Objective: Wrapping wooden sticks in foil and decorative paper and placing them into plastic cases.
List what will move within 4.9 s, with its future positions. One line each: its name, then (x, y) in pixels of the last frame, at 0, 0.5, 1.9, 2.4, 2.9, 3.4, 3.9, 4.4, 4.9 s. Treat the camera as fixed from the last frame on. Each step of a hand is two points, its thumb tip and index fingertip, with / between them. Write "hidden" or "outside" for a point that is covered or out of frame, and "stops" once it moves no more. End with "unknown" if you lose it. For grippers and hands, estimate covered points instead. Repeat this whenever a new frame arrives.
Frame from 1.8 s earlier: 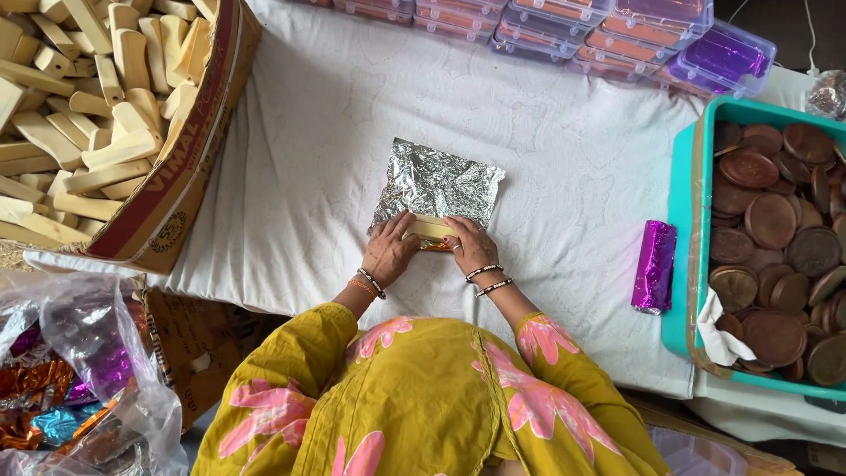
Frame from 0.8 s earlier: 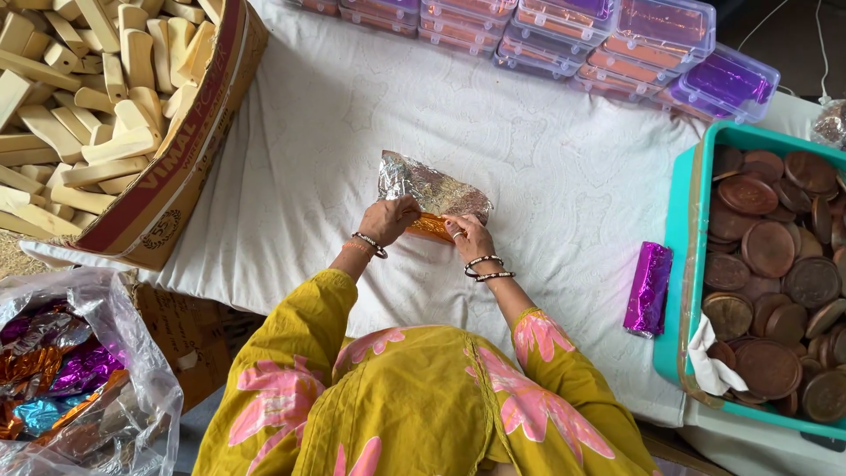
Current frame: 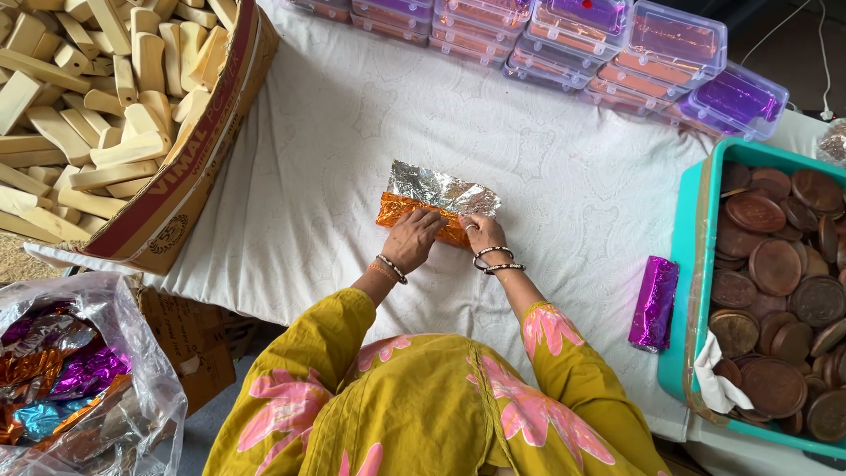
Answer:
orange and silver foil wrapper: (436, 208) (441, 204) (443, 215) (445, 214) (443, 216) (443, 213) (439, 231) (441, 224) (440, 215)
left hand: (433, 231)/(444, 217) (433, 229)/(447, 210) (432, 230)/(429, 215) (433, 214)/(432, 205) (436, 211)/(432, 205) (432, 227)/(435, 205) (430, 239)/(434, 221) (428, 234)/(432, 215) (433, 220)/(432, 210)
right hand: (460, 217)/(463, 222) (469, 211)/(475, 213) (455, 232)/(453, 215) (459, 215)/(458, 206) (465, 215)/(452, 201) (451, 232)/(449, 205) (451, 246)/(448, 223) (453, 229)/(454, 219) (450, 226)/(452, 210)

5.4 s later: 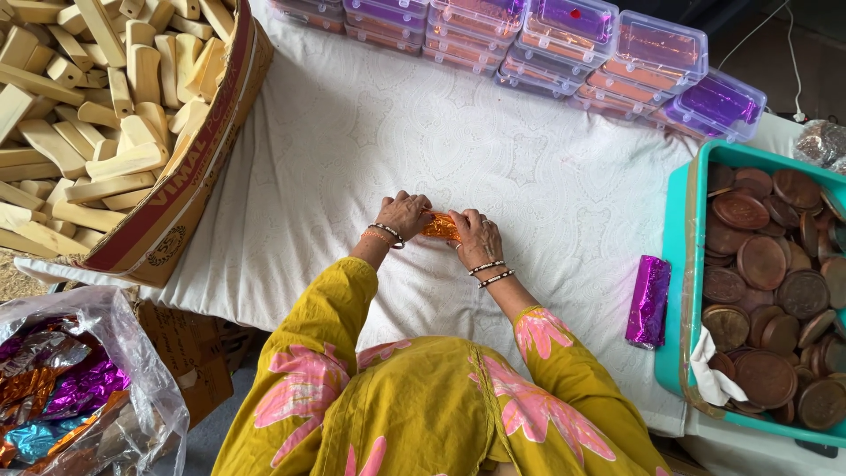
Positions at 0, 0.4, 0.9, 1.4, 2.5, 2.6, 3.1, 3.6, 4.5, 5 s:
orange and silver foil wrapper: (440, 226) (441, 219) (424, 238) (425, 246) (454, 258) (456, 259) (633, 260) (651, 274) stops
left hand: (432, 219)/(427, 209) (388, 203)/(369, 186) (434, 242)/(429, 235) (426, 223)/(420, 211) (450, 253)/(453, 245) (450, 255)/(453, 250) (418, 245)/(422, 238) (419, 247)/(425, 240) (415, 245)/(423, 242) (408, 250)/(417, 245)
right hand: (452, 243)/(451, 210) (458, 246)/(466, 221) (448, 250)/(444, 237) (446, 264)/(444, 243) (472, 276)/(470, 257) (468, 286)/(472, 260) (618, 284)/(641, 277) (635, 299)/(653, 297) (668, 432)/(664, 441) (561, 450)/(578, 466)

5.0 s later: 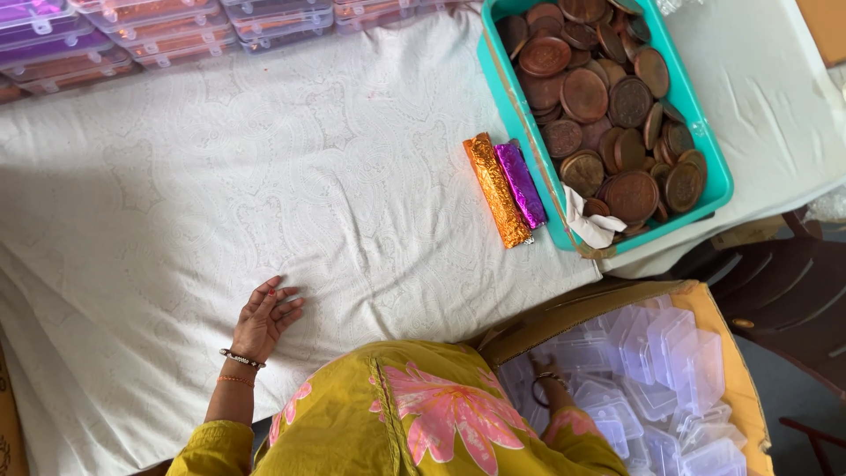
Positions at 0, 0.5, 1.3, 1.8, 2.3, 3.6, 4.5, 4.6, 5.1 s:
clear hinged plastic case: hidden hidden hidden (567, 369) (445, 249) (333, 254) (337, 251) (335, 252) (326, 255)
white wiping cloth: (590, 222) (590, 222) (590, 222) (590, 222) (590, 222) (465, 189) (333, 252) (326, 255) (332, 194)
left hand: (271, 291)/(280, 279) (271, 292)/(280, 280) (267, 291)/(276, 279) (273, 289)/(282, 277) (271, 289)/(280, 277) (299, 272)/(300, 263) stops
right hand: (525, 351)/(544, 352) (501, 376)/(514, 372) (519, 398)/(506, 387) (570, 354)/(573, 333) (478, 221)/(472, 214) (473, 173)/(476, 176) (291, 277)/(278, 246) (271, 286)/(259, 254) (334, 203)/(339, 190)

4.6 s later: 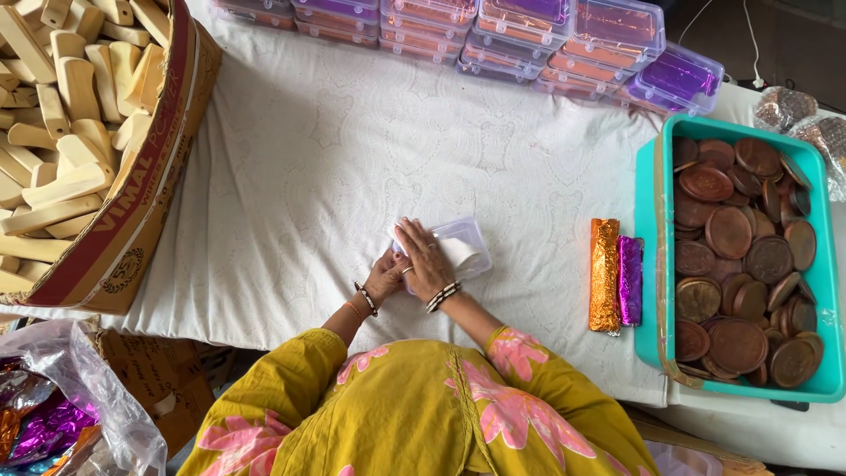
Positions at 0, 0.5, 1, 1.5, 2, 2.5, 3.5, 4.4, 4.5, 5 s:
clear hinged plastic case: (447, 253) (440, 251) (438, 252) (444, 252) (438, 254) (448, 267) (411, 218) (444, 246) (445, 243) (437, 250)
white wiping cloth: (447, 250) (474, 204) (431, 241) (427, 244) (464, 212) (484, 233) (447, 281) (401, 252) (404, 243) (473, 214)
left hand: (409, 257)/(413, 244) (414, 257)/(413, 249) (414, 257)/(411, 249) (407, 263)/(408, 253) (415, 256)/(410, 249) (420, 259)/(409, 231) (411, 229)/(382, 209) (408, 255)/(408, 241) (408, 256)/(408, 242) (411, 243)/(398, 229)
right hand: (394, 252)/(397, 222) (473, 213)/(481, 204) (437, 255)/(430, 226) (389, 264)/(382, 244) (472, 217)/(473, 206) (509, 229)/(483, 221) (468, 253)/(445, 251) (400, 267)/(399, 236) (401, 264)/(399, 234) (486, 226)/(489, 211)

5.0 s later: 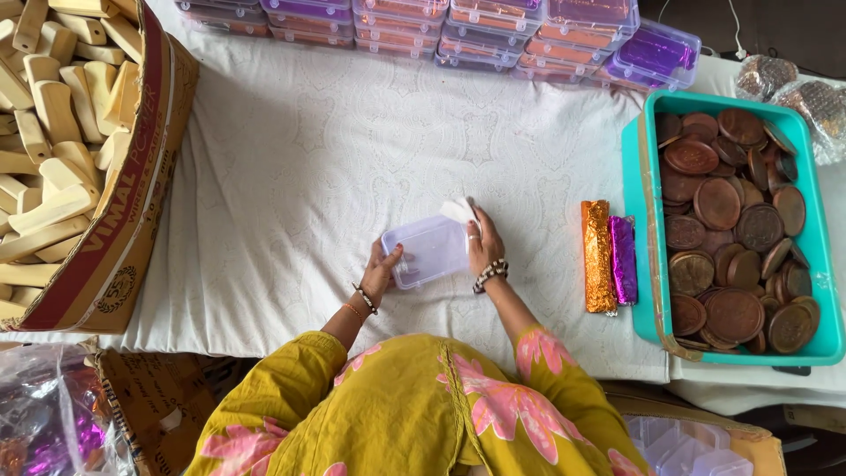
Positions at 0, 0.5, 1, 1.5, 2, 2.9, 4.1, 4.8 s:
clear hinged plastic case: (428, 250) (428, 252) (440, 231) (415, 222) (393, 224) (429, 247) (439, 267) (426, 255)
white wiping cloth: (460, 212) (473, 235) (481, 229) (461, 254) (506, 214) stops
left hand: (400, 245)/(388, 233) (397, 239)/(399, 227) (428, 250)/(398, 235) (403, 241)/(375, 223) (379, 240)/(354, 224) (401, 261)/(376, 226) (411, 295)/(384, 243) (385, 239)/(382, 240)
right hand: (475, 222)/(477, 207) (491, 219)/(479, 202) (491, 230)/(473, 222) (466, 248)/(464, 247) (492, 249)/(515, 220) (459, 256)/(467, 242) (473, 240)/(479, 221) (502, 251)/(502, 231)

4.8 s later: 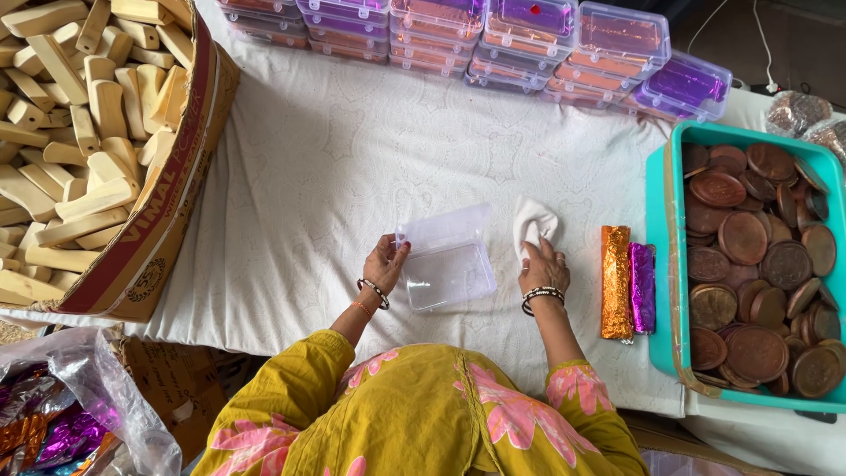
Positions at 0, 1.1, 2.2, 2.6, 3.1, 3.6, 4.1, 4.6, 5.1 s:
clear hinged plastic case: (447, 262) (446, 249) (442, 232) (447, 233) (448, 229) (448, 239) (443, 243) (447, 271) (448, 270)
white wiping cloth: (533, 226) (448, 254) (447, 275) (465, 252) (451, 266) (460, 282) (459, 301) (480, 214) (479, 214)
left hand: (407, 243)/(404, 244) (423, 244)/(435, 241) (425, 234)/(439, 220) (431, 236)/(449, 223) (434, 236)/(447, 224) (430, 240)/(445, 232) (428, 242)/(432, 217) (441, 272)/(445, 236) (444, 274)/(452, 237)
right hand: (523, 264)/(524, 244) (437, 292)/(431, 266) (446, 272)/(440, 255) (458, 257)/(460, 237) (447, 294)/(436, 278) (450, 291)/(452, 273) (464, 292)/(454, 278) (456, 240)/(465, 215) (460, 236)/(466, 214)

